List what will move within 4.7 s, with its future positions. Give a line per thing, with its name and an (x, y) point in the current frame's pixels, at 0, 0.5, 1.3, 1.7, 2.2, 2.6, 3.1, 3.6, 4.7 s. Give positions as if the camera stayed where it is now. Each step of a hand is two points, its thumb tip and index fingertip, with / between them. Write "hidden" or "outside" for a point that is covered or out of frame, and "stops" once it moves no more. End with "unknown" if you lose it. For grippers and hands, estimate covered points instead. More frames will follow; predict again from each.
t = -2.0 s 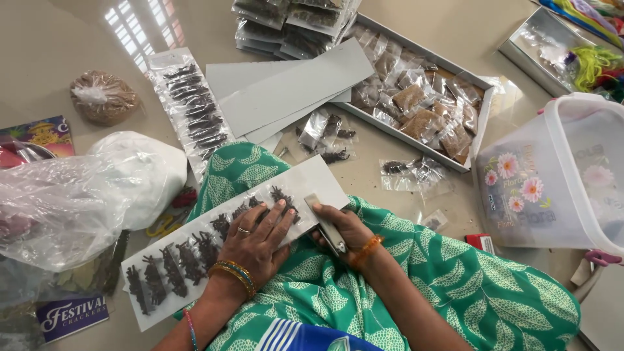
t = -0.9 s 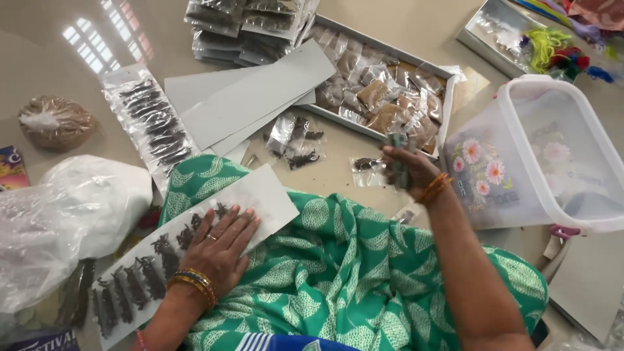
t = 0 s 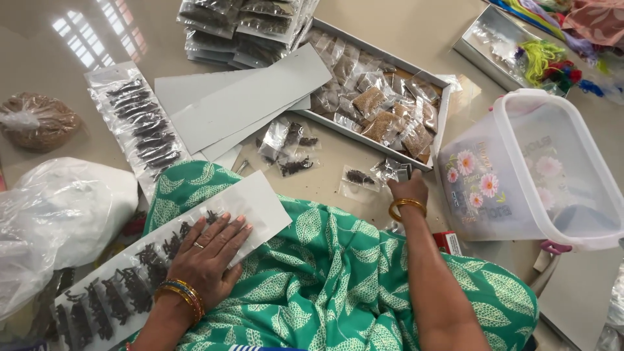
card strip with clove packets: (172, 263) (172, 264) (179, 270) (181, 267) (183, 265) (185, 269) (214, 267) (211, 265) (173, 169)
metal stapler: (403, 175) (406, 168) (284, 248) (312, 261) (289, 250) (282, 258) (340, 226) (342, 222) (402, 202)
small clear clove packet: (389, 171) (401, 163) (227, 226) (223, 220) (224, 219) (228, 238) (263, 287) (262, 308) (230, 127)
left hand: (239, 264)/(248, 228) (240, 264)/(247, 228) (244, 266)/(250, 230) (244, 263)/(247, 229) (243, 263)/(250, 230) (249, 254)/(234, 214) (279, 242)/(270, 229) (279, 282)/(274, 237) (111, 197)/(115, 173)
right hand: (388, 182)/(404, 178) (404, 169)/(409, 169) (275, 241)/(269, 226) (305, 242)/(298, 240) (276, 228)/(275, 242) (271, 234)/(277, 255) (316, 243)/(332, 209) (328, 248)/(332, 206) (392, 183)/(387, 180)

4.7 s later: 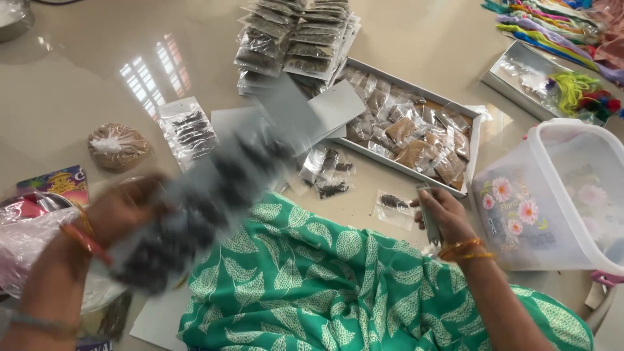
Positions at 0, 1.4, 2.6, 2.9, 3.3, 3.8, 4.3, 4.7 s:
card strip with clove packets: (216, 185) (194, 126) (183, 116) stops
metal stapler: (429, 216) hidden hidden hidden hidden hidden hidden (349, 247)
bunch of small clove packets: (327, 172) (327, 172) (327, 172) (327, 172) (327, 172) (326, 147) (345, 168) (351, 186)
left hand: (171, 207)/(175, 186) (236, 175)/(223, 148) (378, 249)/(369, 245) (377, 254)/(373, 248) (346, 192)/(345, 187) (336, 169)/(325, 143) (361, 193)/(362, 170) (279, 151)/(253, 106)
right hand: (418, 198)/(414, 195) (371, 245)/(371, 239) (387, 242)/(392, 235) (386, 249)/(391, 237) (373, 256)/(374, 254) (363, 247)/(360, 245) (352, 245)/(350, 237) (358, 250)/(353, 243)

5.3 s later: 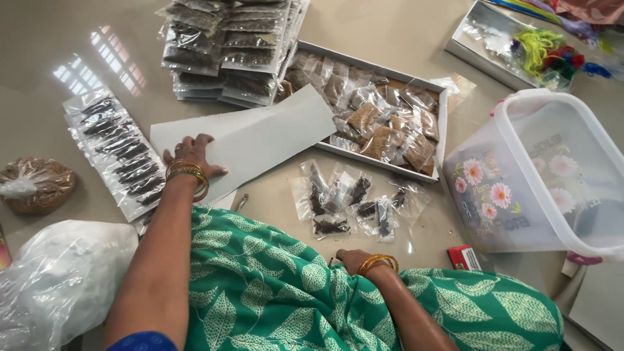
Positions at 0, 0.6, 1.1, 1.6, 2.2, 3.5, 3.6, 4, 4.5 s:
metal stapler: (334, 261) (396, 190) (362, 205) (365, 196) (352, 226) hidden hidden hidden hidden
grey cardboard strip with stapled joint: (272, 163) (285, 171) (287, 169) (318, 149) (320, 154) (374, 116) (379, 116) (346, 135) (344, 156)
plain grey cardboard strip: (261, 139) (273, 130) (246, 145) stops
bunch of small clove packets: (331, 200) (331, 200) (331, 204) (296, 201) stops
small clear clove packet: (406, 199) (383, 191) (365, 185) hidden hidden hidden hidden hidden hidden
left hand: (228, 175)/(208, 138) (231, 163)/(225, 155) (237, 170)/(234, 165) (270, 169)/(270, 163) (282, 185)/(281, 176) (313, 208)/(306, 195) (313, 207)/(307, 196) (301, 201)/(296, 194) (330, 228)/(326, 204)
right hand: (344, 263)/(338, 256) (392, 200)/(403, 185) (370, 209)/(376, 188) (362, 207)/(371, 194) (366, 183)/(354, 183) (350, 205)/(346, 187) (350, 205)/(347, 187) (350, 209)/(339, 197) (358, 202)/(339, 196)

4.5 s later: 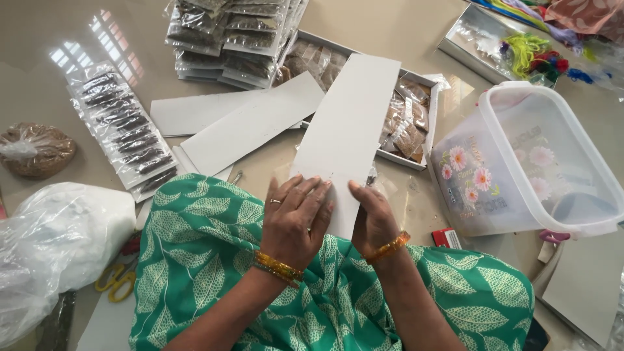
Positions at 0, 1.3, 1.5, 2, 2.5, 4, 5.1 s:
grey cardboard strip with stapled joint: (343, 141) (341, 174) (342, 174) (334, 188) (338, 198) (338, 207) (334, 212)
left hand: (329, 206)/(326, 184) (306, 209)/(315, 198) (310, 214)/(316, 201) (301, 209)/(313, 207) (305, 217)/(318, 218) (296, 217)/(304, 221) (303, 234)/(317, 224)
right hand: (356, 184)/(337, 179) (333, 199)/(335, 189) (331, 201)/(335, 192) (329, 206)/(330, 197) (326, 214)/(330, 208) (341, 203)/(341, 198) (324, 230)/(329, 219)

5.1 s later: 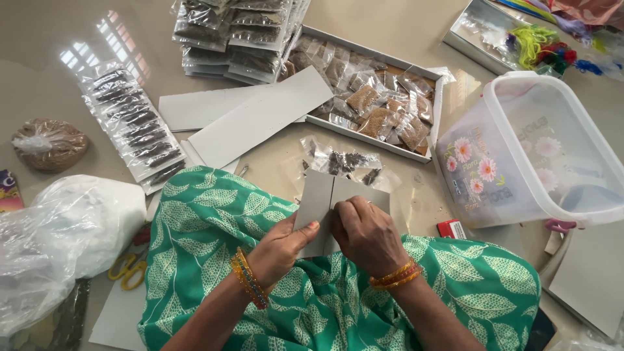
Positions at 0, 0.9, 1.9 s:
grey cardboard strip with stapled joint: (344, 203) (366, 172) (368, 187)
left hand: (314, 223)/(327, 215) (315, 221)/(328, 219) (323, 227)/(336, 199)
right hand: (334, 220)/(340, 209) (355, 200)/(347, 198) (364, 201)/(354, 203)

